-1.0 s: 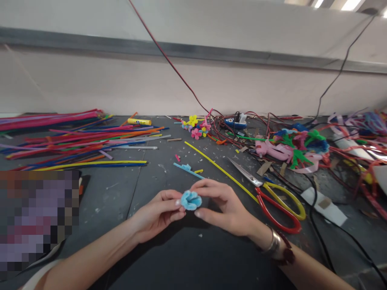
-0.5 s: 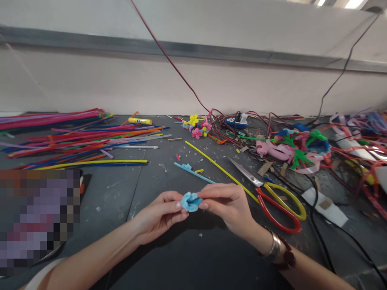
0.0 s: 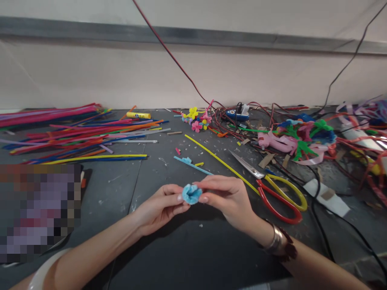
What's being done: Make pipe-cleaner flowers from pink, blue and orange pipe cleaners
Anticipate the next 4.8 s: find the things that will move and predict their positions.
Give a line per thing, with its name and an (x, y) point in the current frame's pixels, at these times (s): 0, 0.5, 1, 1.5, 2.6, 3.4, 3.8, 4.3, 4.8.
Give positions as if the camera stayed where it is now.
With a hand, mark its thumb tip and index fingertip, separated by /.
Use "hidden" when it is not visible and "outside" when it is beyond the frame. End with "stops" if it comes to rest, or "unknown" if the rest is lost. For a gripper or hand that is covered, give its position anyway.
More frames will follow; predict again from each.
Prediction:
light blue pipe-cleaner flower: (192, 194) (192, 195) (196, 196) (193, 193) (197, 192) (199, 184) (191, 196) (186, 198) (182, 201)
left hand: (186, 199)/(185, 194) (187, 198)/(185, 192) (189, 199)/(185, 195) (187, 200)/(186, 193) (189, 194)/(185, 194) (181, 193)/(184, 183) (184, 201)/(188, 201) (182, 195)/(188, 190) (181, 194)/(186, 196)
right hand: (198, 199)/(194, 188) (200, 196)/(196, 186) (202, 191)/(203, 198) (188, 204)/(182, 201) (191, 199)/(188, 201) (193, 192)/(190, 195) (191, 201)/(190, 208) (186, 207)/(184, 210) (184, 211)/(184, 216)

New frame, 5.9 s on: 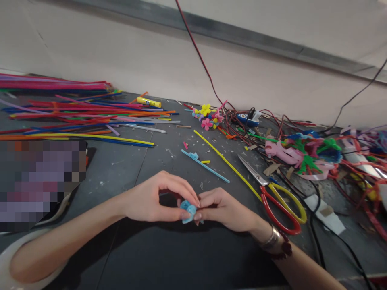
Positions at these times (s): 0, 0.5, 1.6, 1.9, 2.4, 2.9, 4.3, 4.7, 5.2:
light blue pipe-cleaner flower: (188, 212) (187, 206) (190, 185) (197, 180) (193, 185) (200, 180) (198, 181) (196, 183) (195, 186)
left hand: (189, 217)/(203, 210) (192, 221)/(203, 206) (189, 192)/(186, 202) (190, 186)/(193, 177) (191, 181)/(193, 183) (191, 178)/(194, 178) (193, 184)/(195, 175) (192, 183)/(192, 183) (193, 187)/(192, 189)
right hand: (194, 219)/(192, 227) (194, 213)/(190, 223) (199, 196)/(190, 198) (202, 188)/(198, 197) (199, 192)/(195, 199) (204, 188)/(198, 192) (203, 188)/(195, 192) (200, 189)/(197, 197) (197, 194)/(193, 201)

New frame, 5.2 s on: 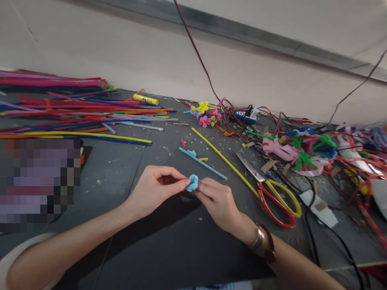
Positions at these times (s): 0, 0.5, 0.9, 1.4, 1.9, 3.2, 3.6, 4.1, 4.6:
light blue pipe-cleaner flower: (192, 184) (190, 184) (194, 179) (195, 181) (194, 181) (187, 191) (192, 184) (188, 189) (191, 183)
left hand: (190, 184)/(190, 186) (188, 181)/(189, 180) (188, 180)/(192, 173) (194, 189)/(195, 181) (195, 188)/(195, 181) (188, 182)/(191, 188) (188, 183)/(190, 180) (189, 180)/(189, 184) (189, 180)/(190, 178)
right hand: (195, 191)/(191, 198) (195, 193)/(191, 199) (197, 188)/(194, 196) (198, 189)/(188, 189) (195, 190)/(189, 193) (190, 201)/(189, 212) (193, 193)/(190, 203) (192, 197)/(189, 206) (194, 191)/(191, 199)

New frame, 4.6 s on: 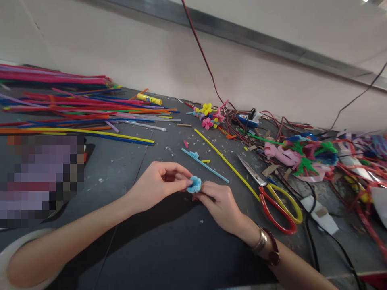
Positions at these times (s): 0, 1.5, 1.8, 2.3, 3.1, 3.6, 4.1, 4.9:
light blue pipe-cleaner flower: (194, 184) (198, 179) (193, 186) (199, 176) (200, 179) (198, 176) (194, 172) (182, 152)
left hand: (192, 182)/(193, 180) (194, 188)/(199, 184) (194, 180)/(197, 183) (192, 176)/(195, 172) (195, 188)/(199, 191) (193, 185)/(200, 187) (193, 182)/(196, 187) (183, 162)/(185, 168)
right hand: (196, 193)/(193, 201) (200, 189)/(196, 199) (197, 193)/(193, 202) (201, 187)/(196, 195) (202, 191)/(195, 199) (196, 199)/(187, 180) (197, 201)/(188, 177) (212, 174)/(209, 168)

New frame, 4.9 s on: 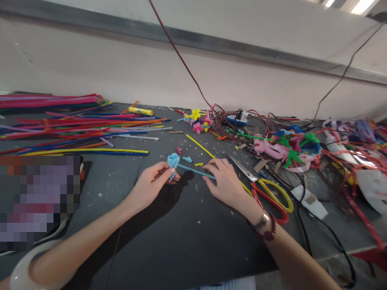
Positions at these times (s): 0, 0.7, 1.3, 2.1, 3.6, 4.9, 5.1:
light blue pipe-cleaner flower: (174, 161) (184, 171) (188, 176) (193, 180) (188, 179) (191, 181) (192, 184)
short light blue pipe cleaner: (197, 172) (188, 190) (206, 190) (207, 193) (223, 205) (200, 208) (200, 214)
left hand: (176, 170)/(178, 176) (182, 180)/(183, 186) (184, 187)/(188, 191) (187, 190)/(187, 196) (178, 191)/(178, 201) (185, 187)/(183, 198) (186, 189)/(185, 202)
right hand: (206, 177)/(202, 172) (187, 187)/(185, 191) (190, 188)/(187, 191) (192, 191)/(188, 195) (187, 193)/(182, 197) (187, 192)/(188, 195) (186, 201)/(185, 195)

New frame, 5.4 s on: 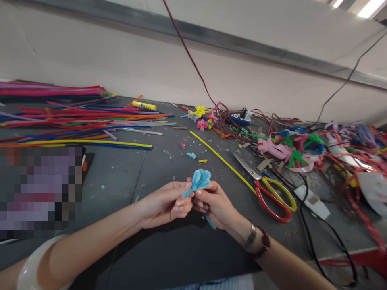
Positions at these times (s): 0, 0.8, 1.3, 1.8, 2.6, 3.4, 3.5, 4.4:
light blue pipe-cleaner flower: (201, 180) (202, 171) (202, 178) (201, 170) (205, 172) (185, 179) (186, 180) (180, 182)
short light blue pipe cleaner: (207, 217) (214, 208) (214, 210) (217, 207) (207, 194) (200, 190) (200, 190) (195, 182)
left hand: (194, 186)/(192, 198) (196, 185)/(199, 185) (197, 194)/(198, 198) (198, 188)/(200, 194) (200, 193)/(200, 179) (196, 188)/(195, 181) (195, 188)/(195, 180) (194, 184)/(192, 181)
right hand: (194, 194)/(194, 200) (198, 181)/(200, 186) (197, 191)/(194, 191) (200, 183)/(198, 189) (205, 185)/(207, 190) (205, 187)/(198, 186) (206, 186)/(198, 186) (198, 196)/(191, 197)

